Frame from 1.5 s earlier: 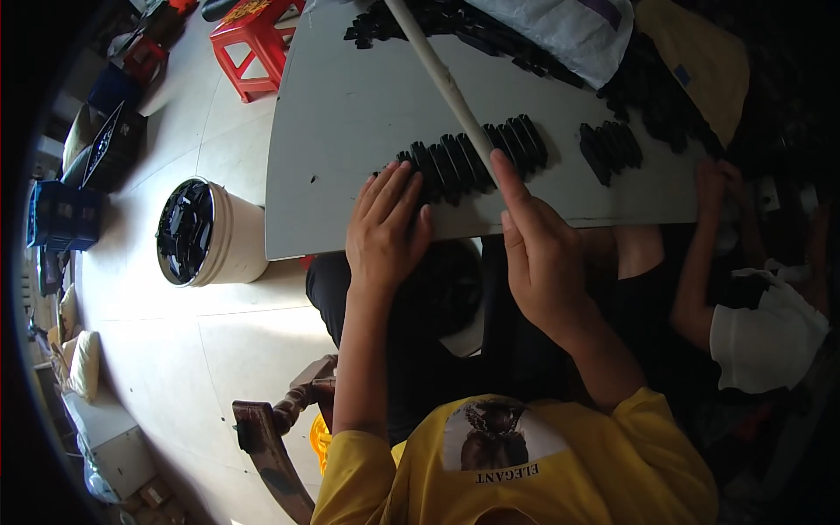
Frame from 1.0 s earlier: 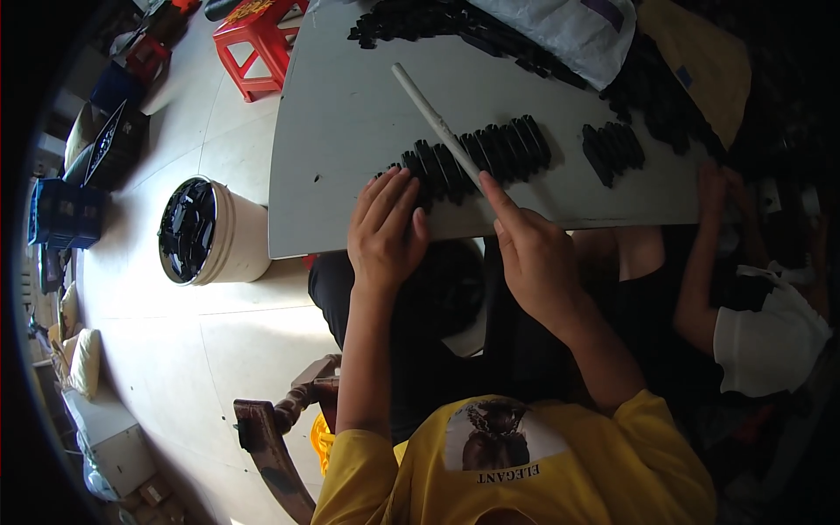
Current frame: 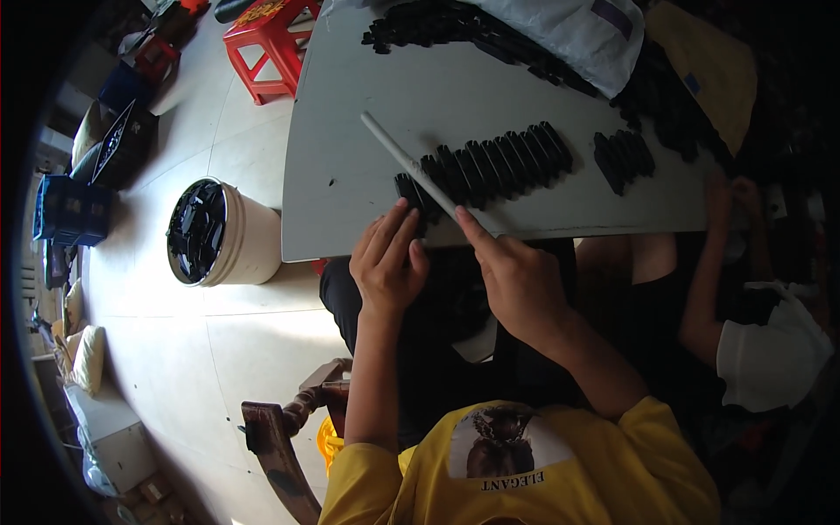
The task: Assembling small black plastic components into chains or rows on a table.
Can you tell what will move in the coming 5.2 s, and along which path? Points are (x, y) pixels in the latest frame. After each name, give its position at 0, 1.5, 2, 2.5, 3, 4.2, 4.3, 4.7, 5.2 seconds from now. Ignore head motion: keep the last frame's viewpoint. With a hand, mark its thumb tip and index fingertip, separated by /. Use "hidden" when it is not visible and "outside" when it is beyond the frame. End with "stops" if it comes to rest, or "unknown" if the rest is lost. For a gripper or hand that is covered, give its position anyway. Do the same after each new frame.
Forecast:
white rod: (413, 168) (566, 193) (511, 288) (575, 285) (570, 279) (564, 186) (541, 153) (522, 122) (512, 99)
long row of black plastic parts: (483, 171) (501, 189) hidden hidden hidden hidden hidden hidden hidden
short row of black plastic parts: (623, 157) (623, 157) (623, 157) (614, 149) (503, 163) (490, 160) stops
left hand: (412, 236)/(414, 210) (449, 255)/(450, 199) (526, 212)/(525, 158) (623, 168)/(639, 151) (510, 186)/(535, 146) (485, 192)/(483, 141) (486, 193)/(488, 145) unknown
right hand: (486, 256)/(464, 208) (601, 264)/(603, 232) (542, 347)/(539, 340) (555, 341)/(552, 347) (555, 341)/(553, 343) (584, 275)/(589, 240) (581, 242)/(583, 197) (576, 207)/(561, 160) (574, 198)/(562, 150)

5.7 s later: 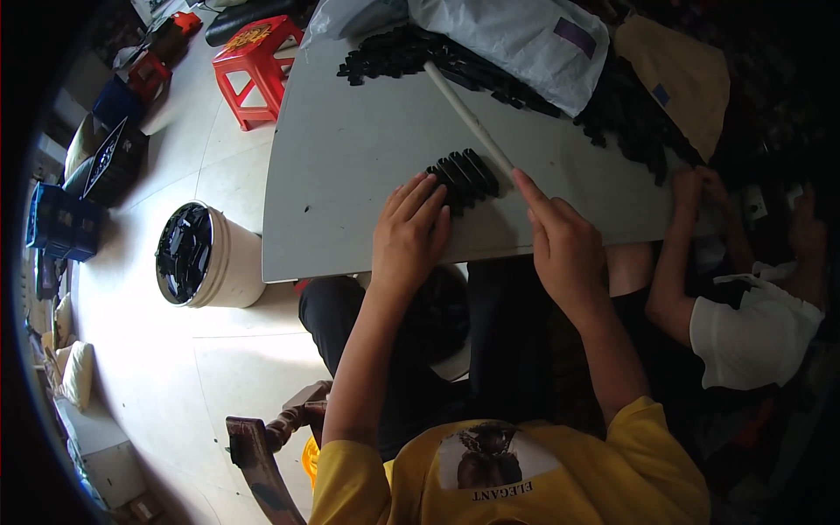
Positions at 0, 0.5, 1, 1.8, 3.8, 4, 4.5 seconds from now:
white rod: (472, 123) (455, 130) (443, 136) (416, 181) (492, 408) (493, 412) (520, 400)
left hand: (447, 209)/(445, 183) (433, 210)/(431, 202) (435, 219)/(431, 216) (434, 222)/(429, 233) (492, 121)/(481, 79) (521, 103)/(476, 51) (506, 112)/(488, 74)
right hand: (534, 215)/(518, 171) (523, 220)/(505, 178) (512, 228)/(491, 183) (493, 258)/(469, 219) (536, 429)/(547, 417) (533, 430)/(545, 417) (571, 289)/(571, 277)

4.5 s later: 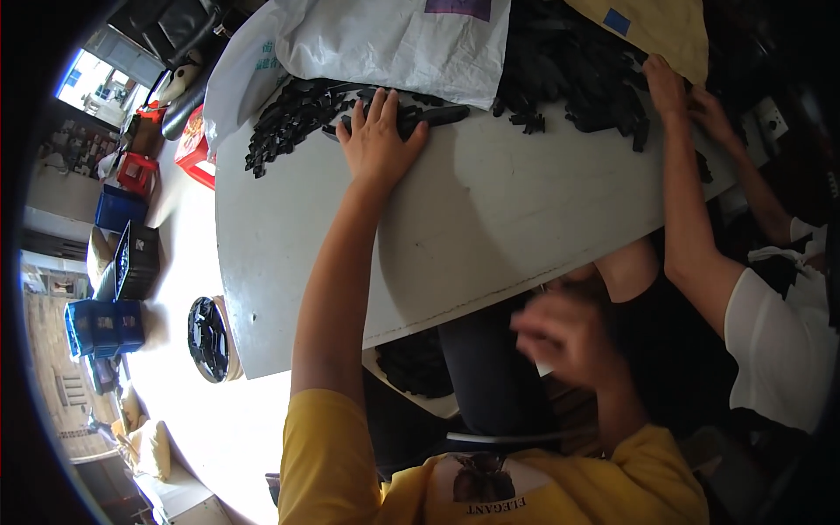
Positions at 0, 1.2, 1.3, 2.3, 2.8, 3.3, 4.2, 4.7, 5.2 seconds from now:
oblong black plastic housing: hidden hidden hidden (333, 341) (324, 344) (321, 348) (338, 347) (342, 317) (342, 317)
oblong black plastic housing: hidden (333, 238) (333, 238) (333, 238) (333, 238) (333, 238) (333, 238) (321, 246) (308, 254)
small black plastic insert: hidden (493, 200) (487, 209) (418, 243) (372, 310) hidden hidden hidden hidden
left hand: (422, 127)/(388, 91) (412, 309)/(397, 294) (409, 313)/(394, 299) (367, 330)/(357, 310) (363, 334)/(350, 316) (365, 334)/(355, 317) (369, 329)/(361, 311) (348, 258)/(345, 238) (324, 249)/(316, 239)
right hand: (524, 336)/(523, 321) (502, 202)/(491, 191) (494, 211)/(483, 201) (429, 244)/(417, 232) (374, 306)/(372, 300) (363, 310)/(368, 305) (373, 271)/(354, 252) (435, 212)/(439, 202) (389, 261)/(389, 251)

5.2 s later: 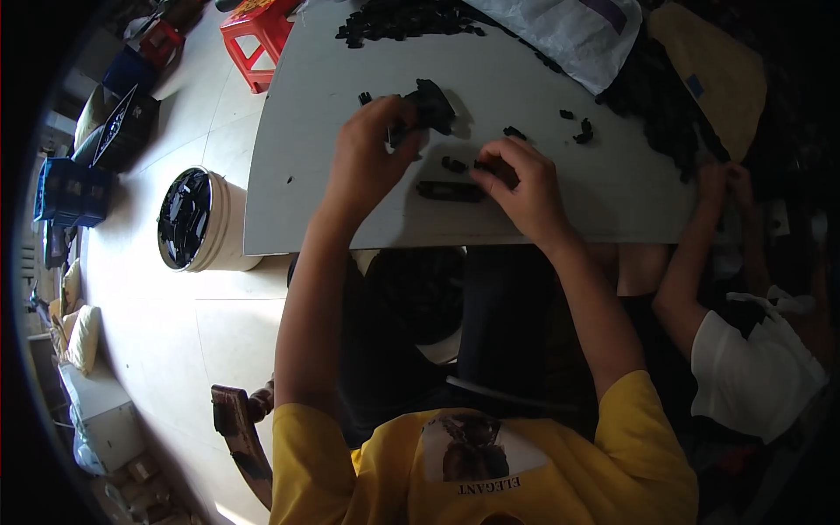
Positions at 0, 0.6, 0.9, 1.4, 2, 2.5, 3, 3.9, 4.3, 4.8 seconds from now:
oblong black plastic housing: (450, 192) (450, 192) (450, 192) (450, 192) (442, 208) (442, 209) (445, 208) (452, 212) (466, 208) (468, 208)
oblong black plastic housing: (399, 131) (451, 153) (449, 162) (449, 176) (454, 190) (457, 190) (458, 192) (458, 200) (460, 199) (450, 195)
oblong black plastic housing: (394, 116) (394, 116) (394, 116) (394, 116) (394, 116) (408, 116) (431, 138) (452, 180) stops
small black plastic insert: (484, 165) (505, 145) (474, 155) hidden hidden hidden hidden hidden hidden hidden
left hand: (412, 135)/(412, 121) (443, 140)/(446, 137) (440, 173)/(446, 151) (441, 185)/(446, 165) (454, 219)/(446, 168) (449, 218)/(445, 184) (448, 217)/(445, 182) (444, 224)/(441, 190) (443, 227)/(439, 195) (431, 226)/(428, 192)
right hand: (472, 174)/(482, 162) (508, 151)/(496, 134) (484, 160)/(479, 150) (470, 166)/(470, 161) (464, 160)/(463, 156) (438, 121)/(455, 120) (462, 131)/(469, 131) (446, 166)/(450, 151) (428, 159)/(433, 152) (537, 135)/(544, 124)

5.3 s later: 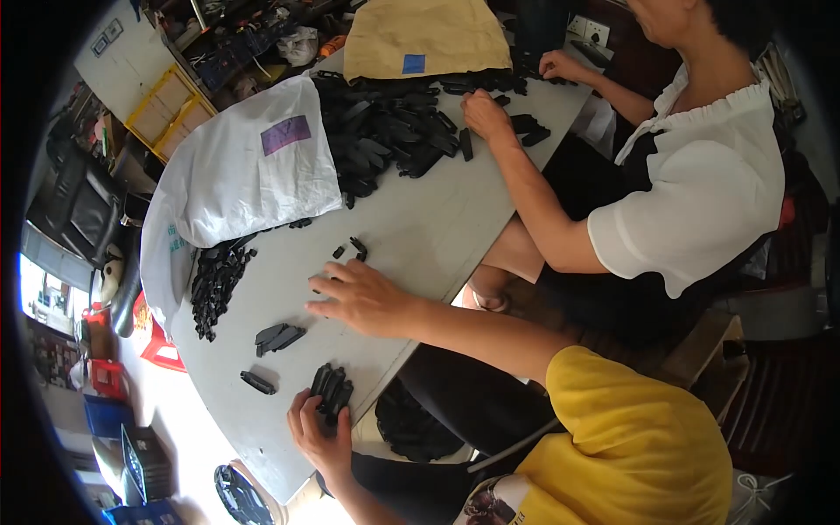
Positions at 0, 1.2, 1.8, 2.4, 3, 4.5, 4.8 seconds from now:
oblong black plastic housing: (340, 399) (338, 401) (339, 400) (338, 400) (338, 399) (326, 409) (326, 409)
oblong black plastic housing: (259, 382) (259, 382) (259, 382) (259, 382) (259, 382) (289, 368) (304, 367)
left hand: (343, 410)/(319, 399) (340, 411)/(317, 400) (340, 410)/(317, 398) (340, 409)/(317, 398) (340, 409)/(317, 398) (284, 382)/(271, 367) (306, 384)/(293, 372)
right hand: (339, 308)/(315, 303) (337, 320)/(335, 316) (342, 319)/(347, 317) (342, 316)/(341, 312) (338, 319)/(339, 309) (357, 290)/(350, 284) (356, 295)/(349, 289)

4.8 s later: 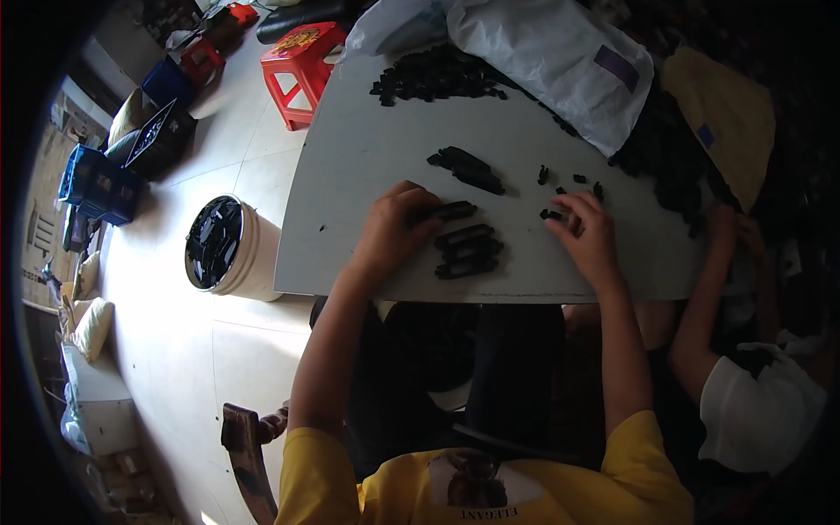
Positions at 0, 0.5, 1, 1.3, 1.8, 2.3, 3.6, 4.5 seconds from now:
oblong black plastic housing: (449, 211) (450, 218) (450, 220) (464, 223) stops
oblong black plastic housing: (470, 176) (470, 176) (470, 176) (470, 176) (485, 180) (472, 191) (479, 195) (479, 195)
small black plastic insert: (542, 175) (542, 175) (542, 175) (542, 175) (545, 175) (525, 176) hidden hidden
left hand: (437, 224)/(437, 204) (446, 229)/(449, 209) (447, 230)/(450, 210) (466, 243)/(461, 208) (470, 182)/(482, 168) (459, 196)/(459, 185) (477, 156)/(478, 149) (453, 178)/(455, 166)
right hand: (555, 217)/(555, 207) (475, 207)/(478, 204) (463, 206)/(467, 203) (537, 162)/(539, 165) (561, 174)/(557, 164) (530, 177)/(530, 171) (559, 158)/(561, 156) (580, 195)/(579, 182)

